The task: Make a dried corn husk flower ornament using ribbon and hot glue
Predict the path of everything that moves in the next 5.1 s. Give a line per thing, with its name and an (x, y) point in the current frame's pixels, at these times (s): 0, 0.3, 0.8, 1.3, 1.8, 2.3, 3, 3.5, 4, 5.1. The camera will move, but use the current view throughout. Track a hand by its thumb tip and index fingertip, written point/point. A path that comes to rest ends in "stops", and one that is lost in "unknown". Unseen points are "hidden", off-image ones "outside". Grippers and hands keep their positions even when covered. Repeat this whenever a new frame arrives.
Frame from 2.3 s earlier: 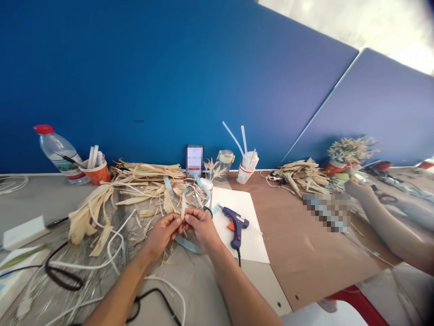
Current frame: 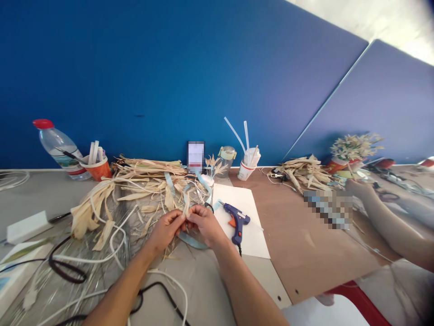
right hand: (186, 215)/(189, 217) (185, 215)/(189, 217) (191, 209)/(192, 215) (187, 215)/(188, 214) (186, 215)/(187, 216) (184, 214)/(186, 217) (184, 215)/(184, 216) (186, 212)/(187, 209) (192, 209)/(192, 204) (187, 210)/(186, 214)

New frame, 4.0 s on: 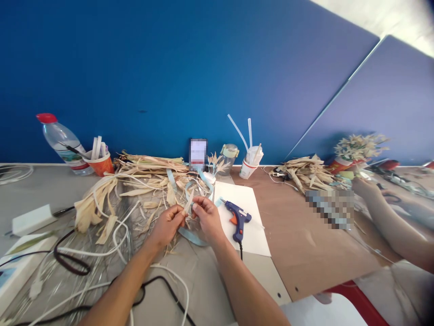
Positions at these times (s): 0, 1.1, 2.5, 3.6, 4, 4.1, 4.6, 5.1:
narrow dried corn husk strip: (189, 203) (190, 202) (191, 202) (196, 206) (194, 210) (194, 211) (194, 206) (187, 201)
left hand: (187, 211)/(184, 221) (189, 210)/(189, 220) (190, 211)/(188, 222) (194, 215)/(194, 213) (193, 219)/(191, 221) (193, 219)/(191, 222) (192, 215)/(191, 219) (188, 212)/(189, 216)
right hand: (194, 205)/(194, 201) (189, 207)/(188, 210) (189, 209)/(191, 213) (198, 200)/(199, 206) (197, 205)/(200, 209) (195, 205)/(200, 210) (195, 204)/(196, 209) (196, 201)/(194, 206)

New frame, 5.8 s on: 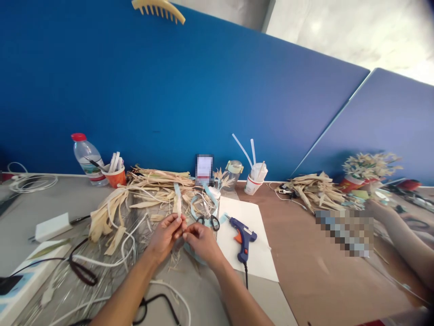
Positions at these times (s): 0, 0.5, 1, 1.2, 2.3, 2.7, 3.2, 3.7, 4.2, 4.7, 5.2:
narrow dried corn husk strip: (179, 213) (185, 225) (188, 230) (188, 230) (197, 217) (198, 213) (191, 215) stops
left hand: (183, 217)/(185, 219) (187, 222)/(187, 220) (185, 220)/(185, 221) (185, 219)/(185, 220) (197, 233)/(197, 236) (198, 230)/(197, 230) (191, 223)/(189, 225) (195, 226)/(191, 229) (197, 229)/(193, 232) (196, 227)/(193, 229) (194, 226)/(191, 229)
right hand: (186, 235)/(186, 236) (188, 231)/(188, 235) (192, 228)/(191, 224) (195, 225)/(195, 221) (196, 223)/(196, 227) (196, 220)/(196, 226) (194, 224)/(191, 220) (196, 227)/(194, 228) (196, 228)/(194, 228) (198, 229)/(194, 232) (197, 230)/(193, 233)

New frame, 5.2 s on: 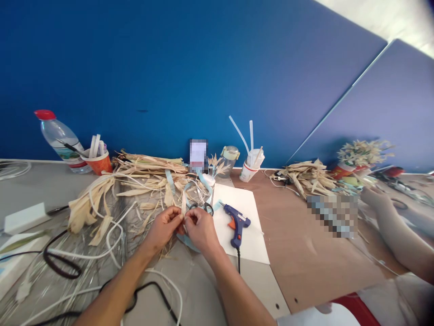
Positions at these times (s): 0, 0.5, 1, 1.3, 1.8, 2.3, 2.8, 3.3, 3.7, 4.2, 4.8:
left hand: (186, 215)/(183, 218) (186, 216)/(184, 219) (187, 218)/(184, 222) (186, 215)/(185, 218) (187, 215)/(184, 220) (186, 216)/(185, 217) (186, 216)/(185, 219) (187, 216)/(183, 220) (187, 217)/(184, 221) (188, 220)/(185, 223) (189, 224)/(183, 228)
right hand: (188, 218)/(184, 221) (189, 219)/(185, 222) (189, 220)/(185, 222) (189, 218)/(186, 221) (190, 215)/(187, 219) (188, 217)/(185, 220) (190, 218)/(188, 221) (189, 217)/(186, 220) (189, 219)/(186, 221) (190, 220)/(186, 221) (203, 212)/(199, 212)

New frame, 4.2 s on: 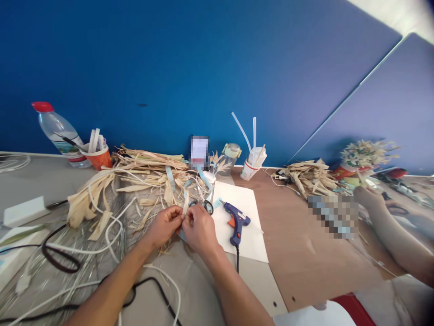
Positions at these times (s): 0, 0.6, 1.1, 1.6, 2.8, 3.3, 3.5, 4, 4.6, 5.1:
right hand: (190, 218)/(185, 218) (202, 209)/(198, 210) (203, 203)/(199, 205) (187, 213)/(186, 214) (190, 215)/(188, 216) stops

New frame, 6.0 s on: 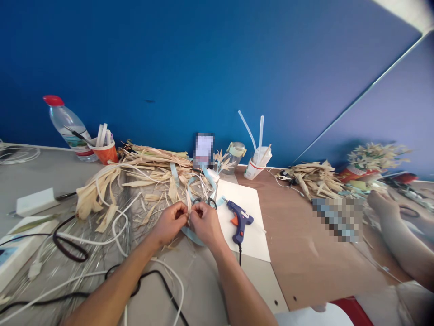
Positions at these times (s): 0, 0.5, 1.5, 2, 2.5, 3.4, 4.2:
left hand: (187, 217)/(187, 217) (190, 213)/(190, 215) (187, 215)/(188, 217) (187, 215)/(189, 218) (185, 214)/(187, 218) (163, 195)/(167, 202) (190, 208)/(190, 207)

